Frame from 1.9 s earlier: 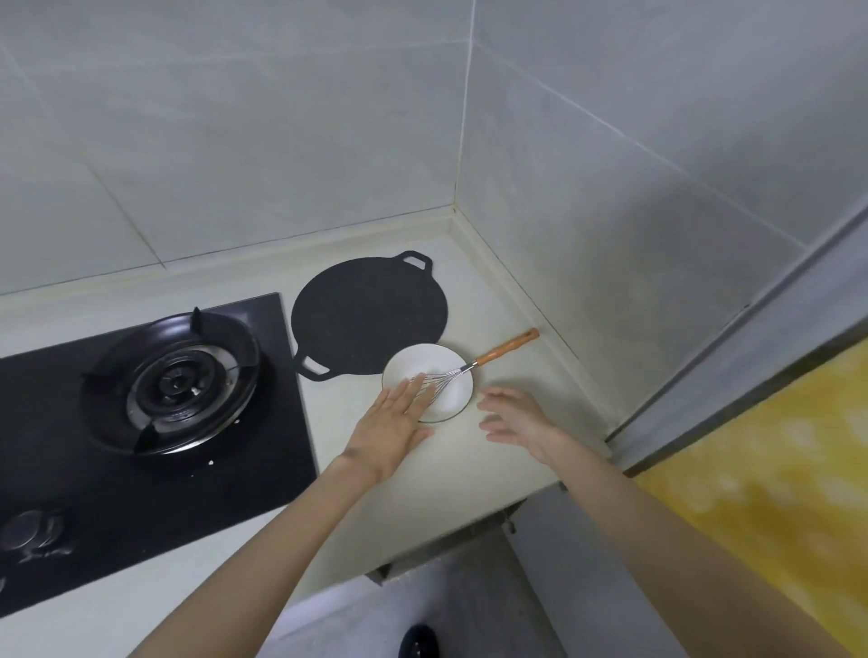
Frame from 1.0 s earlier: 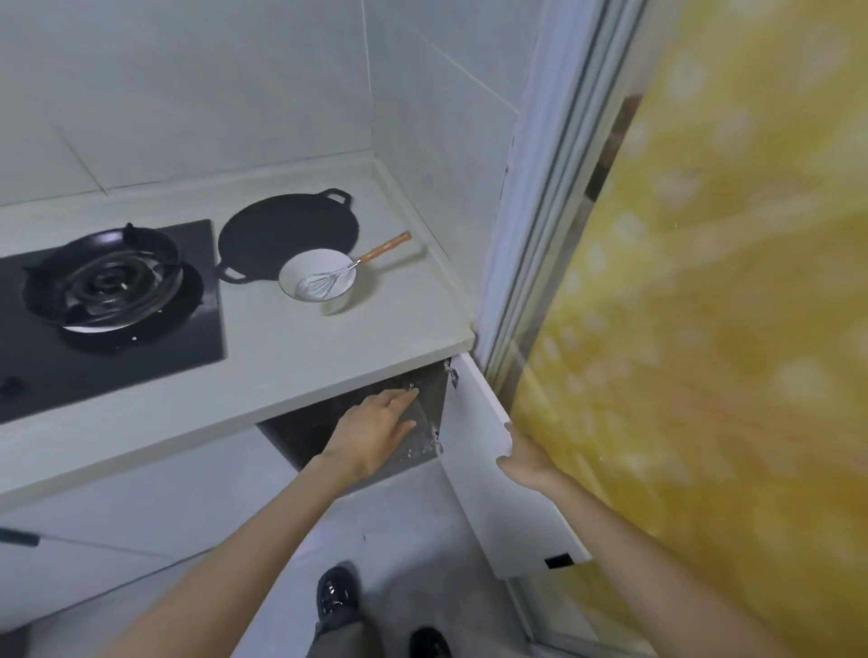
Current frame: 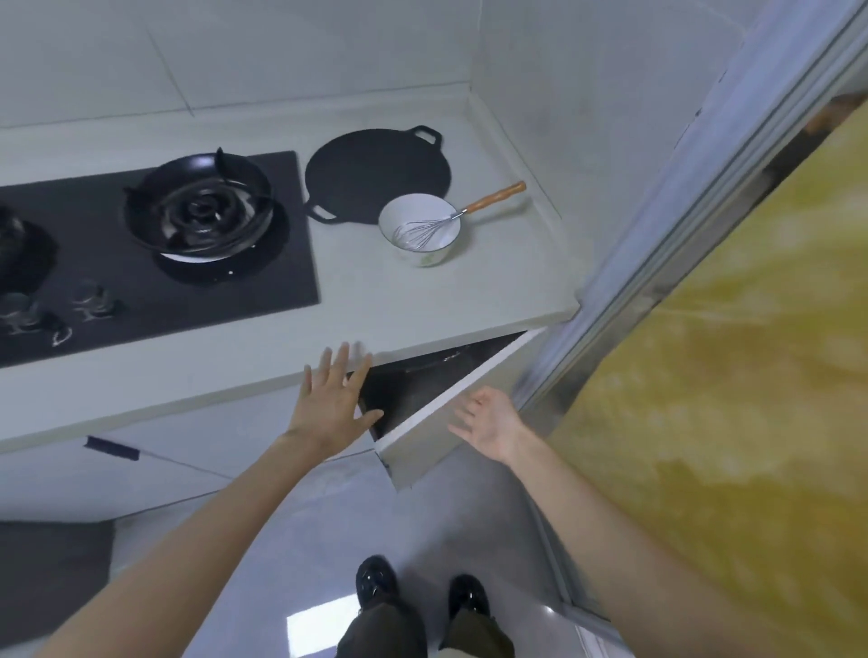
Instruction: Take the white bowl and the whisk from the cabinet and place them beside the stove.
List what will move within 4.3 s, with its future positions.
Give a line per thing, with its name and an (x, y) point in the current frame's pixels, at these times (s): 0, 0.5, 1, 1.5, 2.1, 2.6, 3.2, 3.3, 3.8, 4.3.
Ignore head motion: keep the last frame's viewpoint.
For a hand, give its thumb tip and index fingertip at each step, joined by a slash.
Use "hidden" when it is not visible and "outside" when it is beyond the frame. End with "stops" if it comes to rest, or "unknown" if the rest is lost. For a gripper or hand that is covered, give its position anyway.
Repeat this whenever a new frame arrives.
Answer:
white cabinet door: (445, 418) (421, 390) (423, 391) (423, 391) hidden hidden hidden hidden hidden hidden
white bowl: (419, 228) (419, 228) (419, 228) (419, 228) (418, 224) (458, 195) (477, 162) (477, 157) (475, 146) (475, 146)
whisk with wooden handle: (461, 213) (461, 213) (461, 213) (461, 213) (459, 211) (497, 204) (506, 189) (505, 183) (498, 164) (498, 164)
left hand: (380, 404)/(366, 347) (345, 392)/(347, 339) (330, 352)/(341, 323) (361, 252)/(355, 234) (387, 230)/(391, 209) (433, 184)/(437, 176) (433, 129)/(449, 156) (433, 124)/(448, 150) (425, 137)/(432, 140) (348, 112)/(358, 107)
right hand: (472, 404)/(460, 392) (443, 366)/(434, 350) (438, 340)/(432, 342) (451, 237)/(465, 239) (430, 220)/(439, 227) (464, 202)/(477, 207) (480, 164)/(480, 177) (481, 159)/(479, 173) (460, 160)/(464, 172) (405, 135)/(402, 136)

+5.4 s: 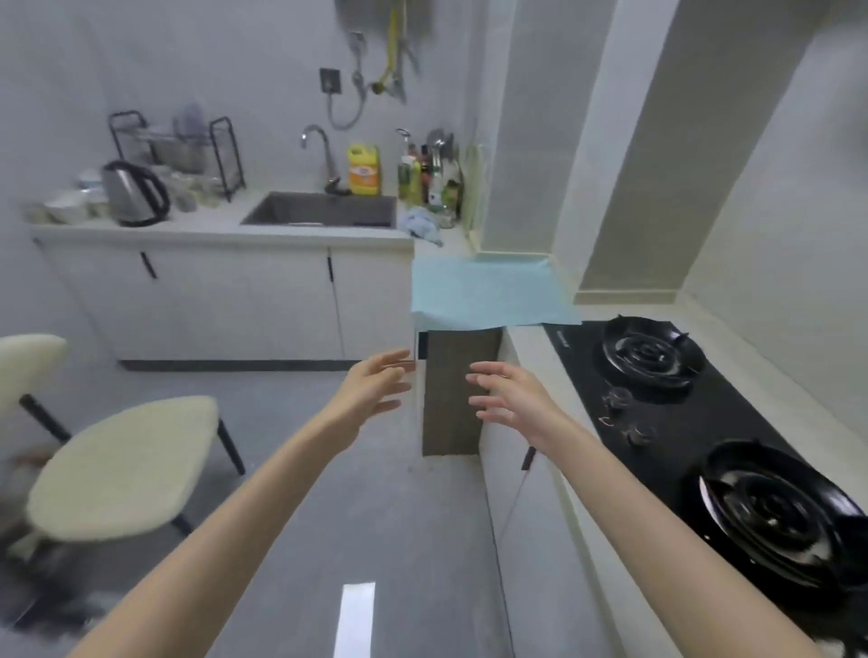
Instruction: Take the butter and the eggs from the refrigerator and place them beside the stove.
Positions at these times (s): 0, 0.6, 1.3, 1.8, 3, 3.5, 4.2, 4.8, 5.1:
left hand: (399, 370)/(411, 353) outside unknown
right hand: (477, 376)/(471, 368) outside outside unknown

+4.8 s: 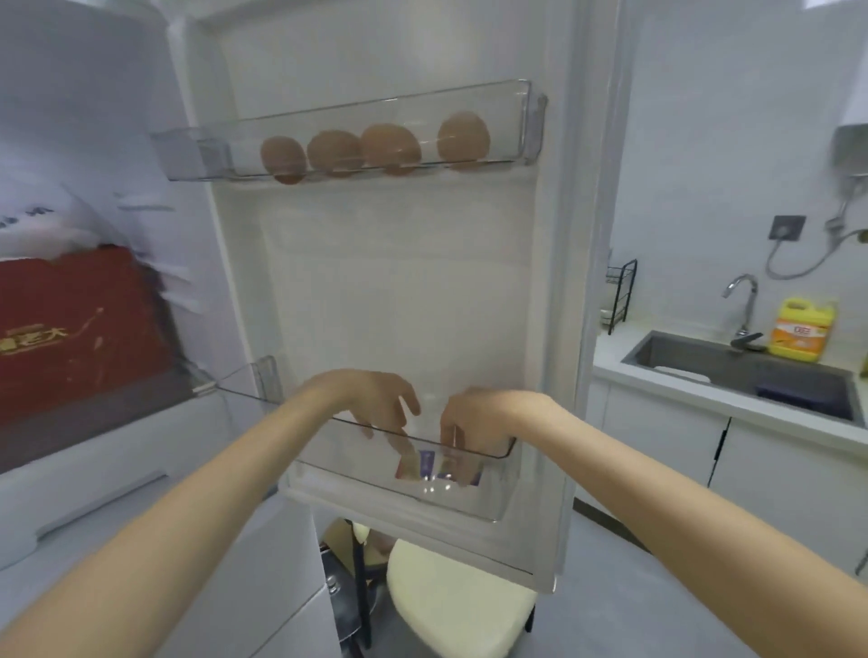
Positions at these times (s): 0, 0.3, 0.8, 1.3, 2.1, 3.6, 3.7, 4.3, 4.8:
small butter packet: (414, 465) (419, 465) (428, 394) (617, 443) hidden hidden hidden hidden hidden
small butter packet: (457, 471) (456, 467) (453, 391) (737, 472) hidden hidden hidden hidden hidden
left hand: (417, 453)/(421, 412) (413, 487)/(432, 456) (427, 420)/(436, 394) (639, 493)/(638, 409) unknown
right hand: (457, 476)/(449, 450) (453, 482)/(452, 444) (455, 406)/(442, 360) (699, 484)/(703, 412) unknown

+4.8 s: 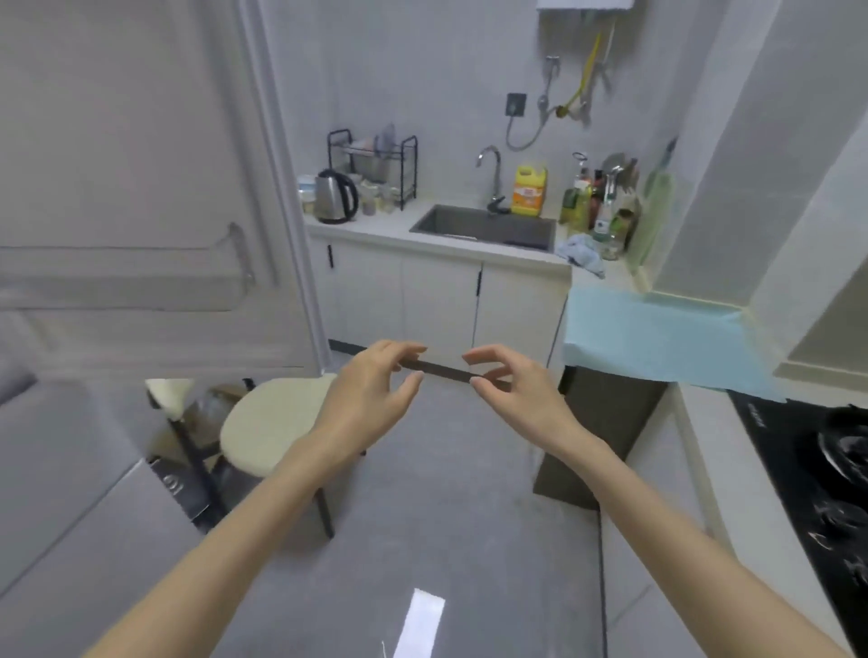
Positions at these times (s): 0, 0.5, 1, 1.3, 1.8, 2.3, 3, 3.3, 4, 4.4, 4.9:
left hand: (420, 372)/(427, 346) (126, 201)/(128, 165) outside outside outside outside outside outside outside outside outside
right hand: (472, 378)/(462, 358) (220, 227)/(192, 202) outside outside outside outside outside outside outside outside outside

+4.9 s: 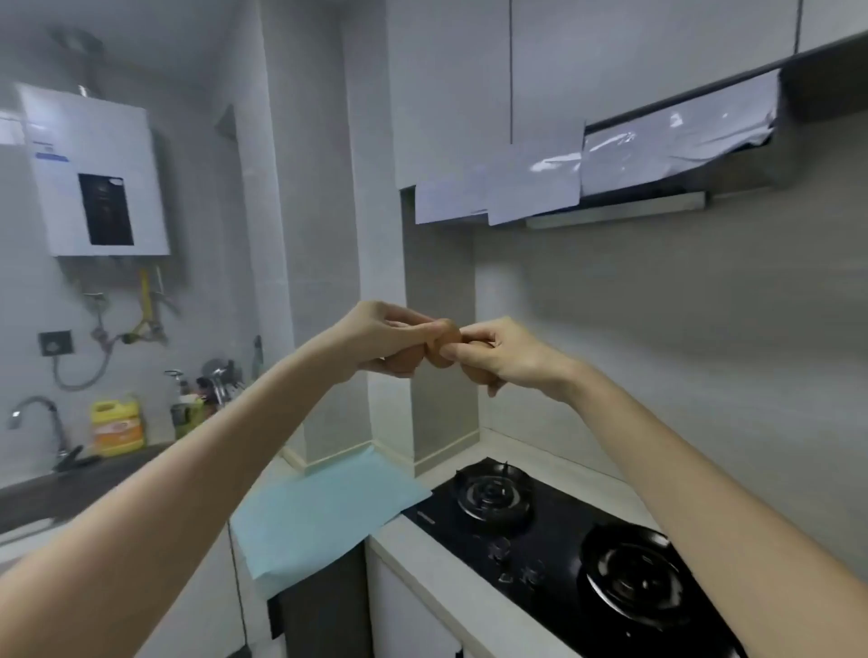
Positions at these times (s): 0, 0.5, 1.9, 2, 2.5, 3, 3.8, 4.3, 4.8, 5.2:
brown egg: (403, 358) (607, 500) outside outside outside outside outside outside outside hidden
brown egg: (442, 343) (640, 495) outside outside outside outside outside stops
brown egg: (479, 370) (673, 520) hidden hidden hidden hidden outside outside stops
left hand: (449, 326)/(445, 335) (641, 482)/(638, 494) outside outside outside outside outside outside (697, 594)/(700, 568) (507, 529)/(507, 505)
right hand: (441, 345)/(439, 356) (637, 501)/(641, 511) outside outside outside outside outside outside (782, 626)/(764, 598) (561, 544)/(548, 526)

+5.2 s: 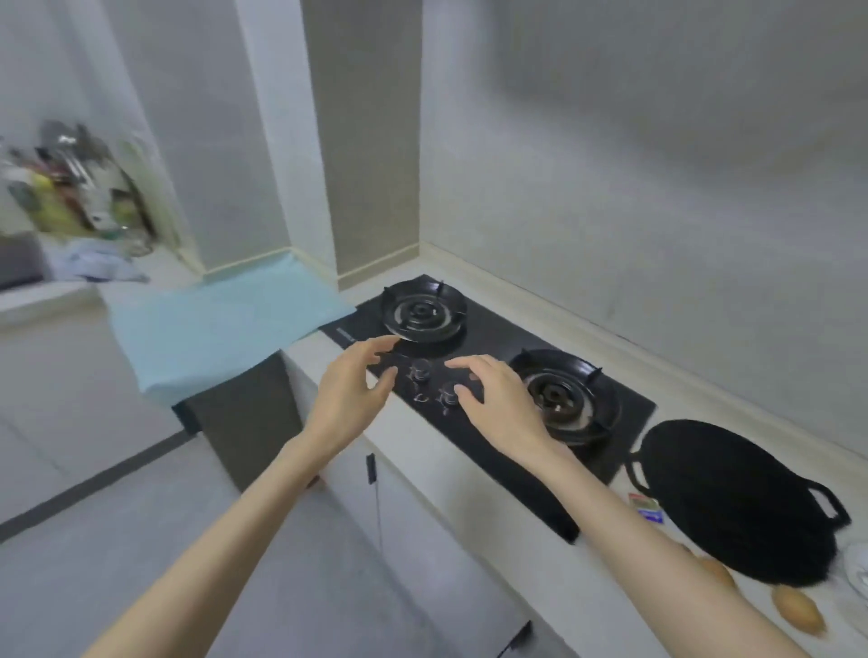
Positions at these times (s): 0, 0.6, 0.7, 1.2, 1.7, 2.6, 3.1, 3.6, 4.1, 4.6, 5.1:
left hand: (392, 368)/(398, 339) outside outside unknown
right hand: (459, 385)/(447, 364) (91, 434)/(39, 413) outside unknown

